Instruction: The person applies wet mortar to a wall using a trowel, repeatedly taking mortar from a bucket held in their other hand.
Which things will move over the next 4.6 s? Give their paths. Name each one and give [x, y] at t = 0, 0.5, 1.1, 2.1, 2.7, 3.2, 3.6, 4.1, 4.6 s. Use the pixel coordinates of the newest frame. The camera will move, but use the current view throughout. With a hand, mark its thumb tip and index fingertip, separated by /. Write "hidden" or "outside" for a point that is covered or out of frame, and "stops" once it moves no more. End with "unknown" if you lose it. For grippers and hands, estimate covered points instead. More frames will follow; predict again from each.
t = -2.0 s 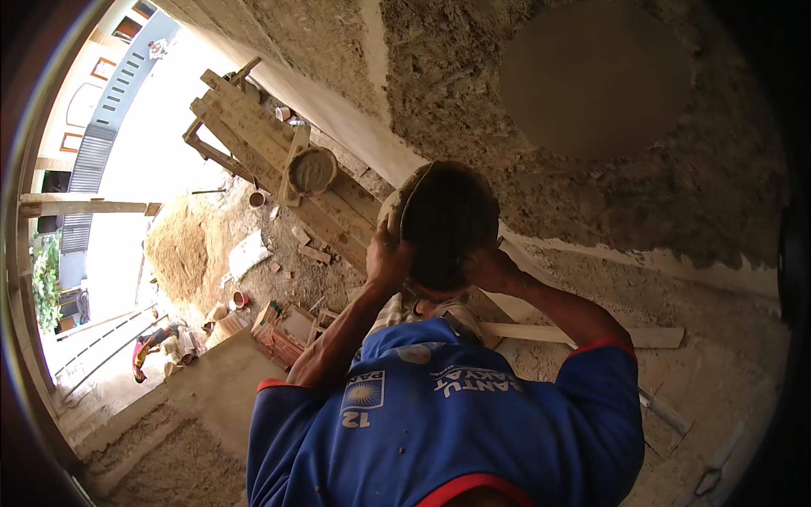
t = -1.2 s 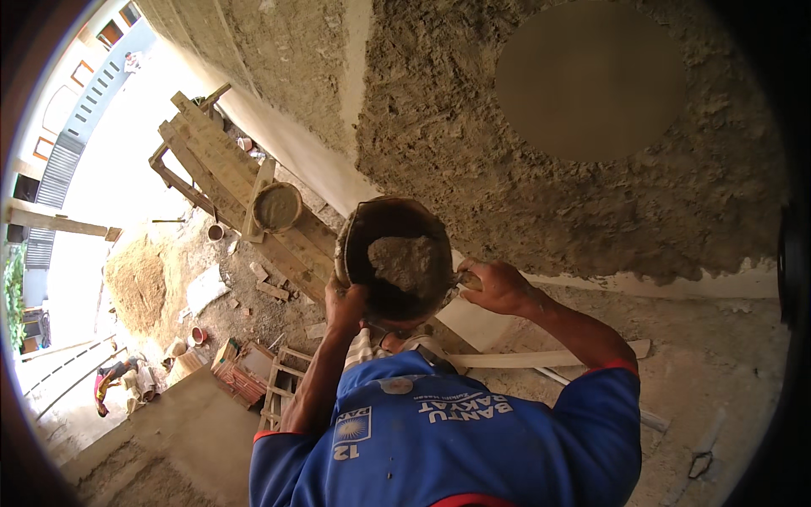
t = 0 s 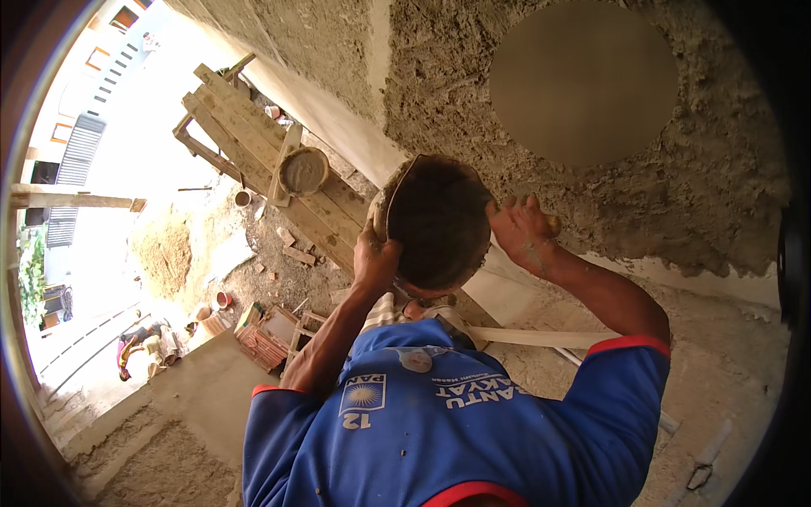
black mortar bucket: [435, 224] [435, 221] [412, 212] [357, 242] [356, 247] [369, 250] [373, 251] [351, 262] [348, 250]
pointed trowel with wooden handle: [499, 218] [474, 217] [441, 215] [515, 174] [528, 177] [596, 169] [466, 164] [541, 18] [425, 213]
left hand: [392, 243]/[388, 224] [396, 239]/[387, 216] [373, 239]/[373, 223] [325, 274]/[321, 261] [324, 292]/[323, 278] [334, 279]/[331, 272] [341, 279]/[339, 268] [322, 290]/[320, 284] [318, 280]/[315, 270]
right hand: [507, 224]/[503, 211] [465, 268]/[461, 249] [479, 243]/[476, 219] [545, 209]/[549, 197] [548, 207]/[552, 191] [611, 213]/[620, 190] [536, 199]/[538, 160] [560, 55]/[573, 49] [463, 223]/[463, 207]

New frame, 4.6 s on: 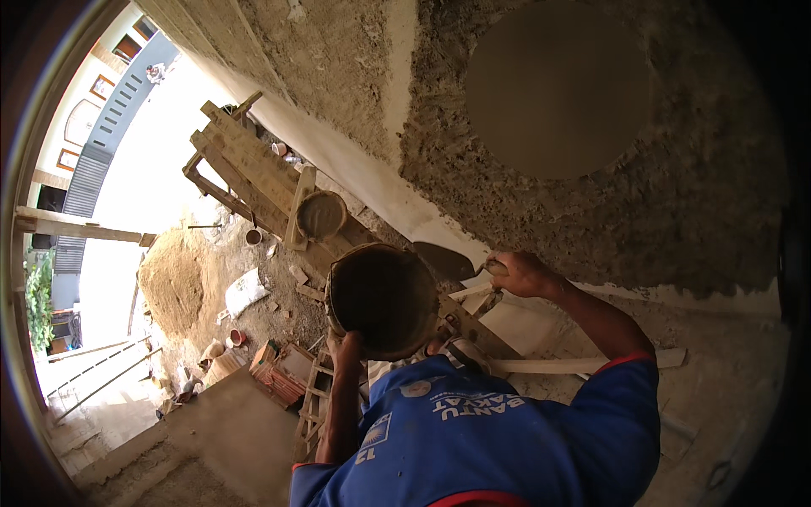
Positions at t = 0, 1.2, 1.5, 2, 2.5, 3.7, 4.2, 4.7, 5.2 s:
black mortar bucket: [381, 302] [389, 298] [389, 302] [410, 307] [505, 299] [553, 314] [533, 312] [503, 303] [475, 299]
pointed trowel with wooden handle: [459, 265] [601, 206] [523, 268] [639, 217] [563, 304] [585, 323] [664, 305] [615, 314] [628, 294]
left hand: [354, 333]/[349, 322] [357, 325]/[360, 326] [360, 329]/[355, 321] [385, 331]/[376, 322] [474, 306]/[467, 292] [524, 319]/[522, 302] [499, 315]/[493, 303] [471, 310]/[467, 306] [439, 318]/[435, 316]
right hand: [496, 274]/[495, 257] [619, 242]/[626, 220] [599, 281]/[599, 245] [652, 265]/[654, 237] [548, 313]/[548, 301] [599, 359]/[604, 340] [680, 343]/[684, 326] [626, 343]/[632, 326] [639, 322]/[642, 306]

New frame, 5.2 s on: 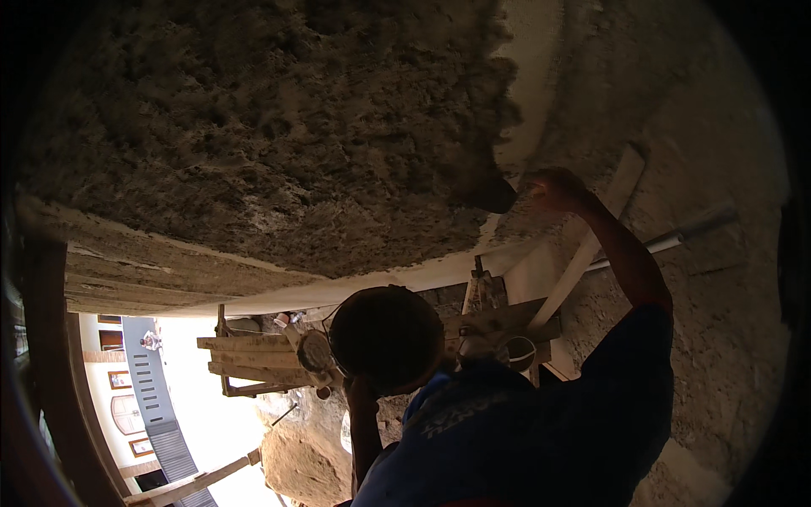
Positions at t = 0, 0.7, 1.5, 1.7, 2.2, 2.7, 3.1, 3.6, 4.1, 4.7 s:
black mortar bucket: [387, 338] [397, 333] [391, 350] [388, 350] [393, 352] [402, 341] [405, 343] [393, 343] [374, 316] [353, 321]
pointed trowel with wooden handle: [499, 195] [489, 237] [486, 150] [465, 237] [494, 180] [503, 141] [389, 289] [418, 302] [407, 289] [368, 308]
left hand: [369, 374]/[366, 375] [376, 366]/[376, 366] [377, 381]/[380, 385] [381, 385]/[383, 387] [377, 385]/[382, 388] [391, 374]/[388, 370] [392, 377]/[388, 371] [380, 370]/[377, 366] [361, 355]/[354, 346] [345, 352]/[328, 342]
right hand: [541, 200]/[529, 182] [563, 227]/[546, 193] [541, 177]/[527, 143] [504, 235]/[496, 216] [533, 182]/[523, 161] [558, 142]/[542, 116] [441, 236]/[428, 209] [460, 284]/[444, 271] [410, 296]/[390, 291] [414, 320]/[413, 313]

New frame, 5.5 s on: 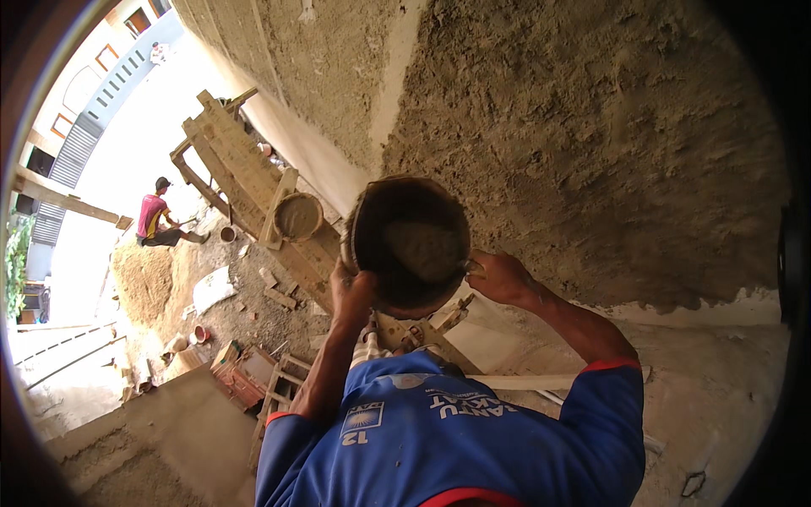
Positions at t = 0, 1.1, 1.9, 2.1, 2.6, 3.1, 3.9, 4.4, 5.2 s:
black mortar bucket: [408, 247] [366, 264] [418, 250] [437, 247] [421, 226] [328, 195] [294, 229] [282, 221] [292, 218]
pointed trowel with wooden handle: [438, 255] [459, 231] [470, 252] [460, 247] [432, 234] [354, 185] [509, 154] [457, 130] [368, 130]
left hand: [369, 274]/[364, 253] [336, 291]/[330, 272] [375, 264]/[366, 233] [393, 261]/[383, 231] [375, 247]/[372, 226] [299, 221]/[295, 209] [266, 255]/[264, 245] [251, 245]/[250, 237] [261, 237]/[260, 235]
right hand: [470, 282]/[470, 260] [510, 253]/[505, 237] [481, 250]/[478, 235] [464, 290]/[464, 281] [464, 255]/[464, 240] [406, 206]/[406, 178] [508, 162]/[512, 155] [477, 155]/[487, 145] [460, 146]/[460, 113]

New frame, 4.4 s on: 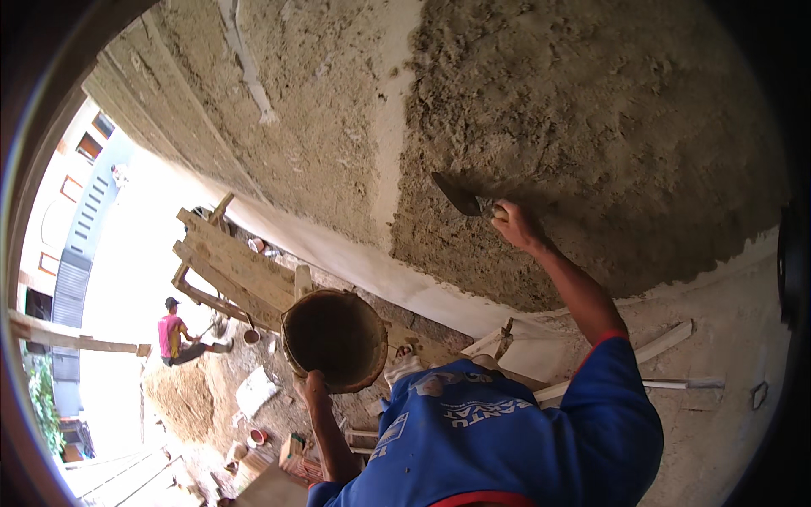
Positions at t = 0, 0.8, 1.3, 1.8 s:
black mortar bucket: [335, 340] [342, 334] [350, 340] [454, 298]
pointed trowel with wooden handle: [466, 200] [440, 284] [573, 157] [493, 274]
left hand: [316, 373]/[309, 364] [321, 361]/[318, 358] [331, 367]/[326, 361] [420, 319]/[409, 296]
right hand: [494, 219]/[497, 204] [527, 277]/[515, 241] [594, 206]/[586, 183] [502, 272]/[504, 278]

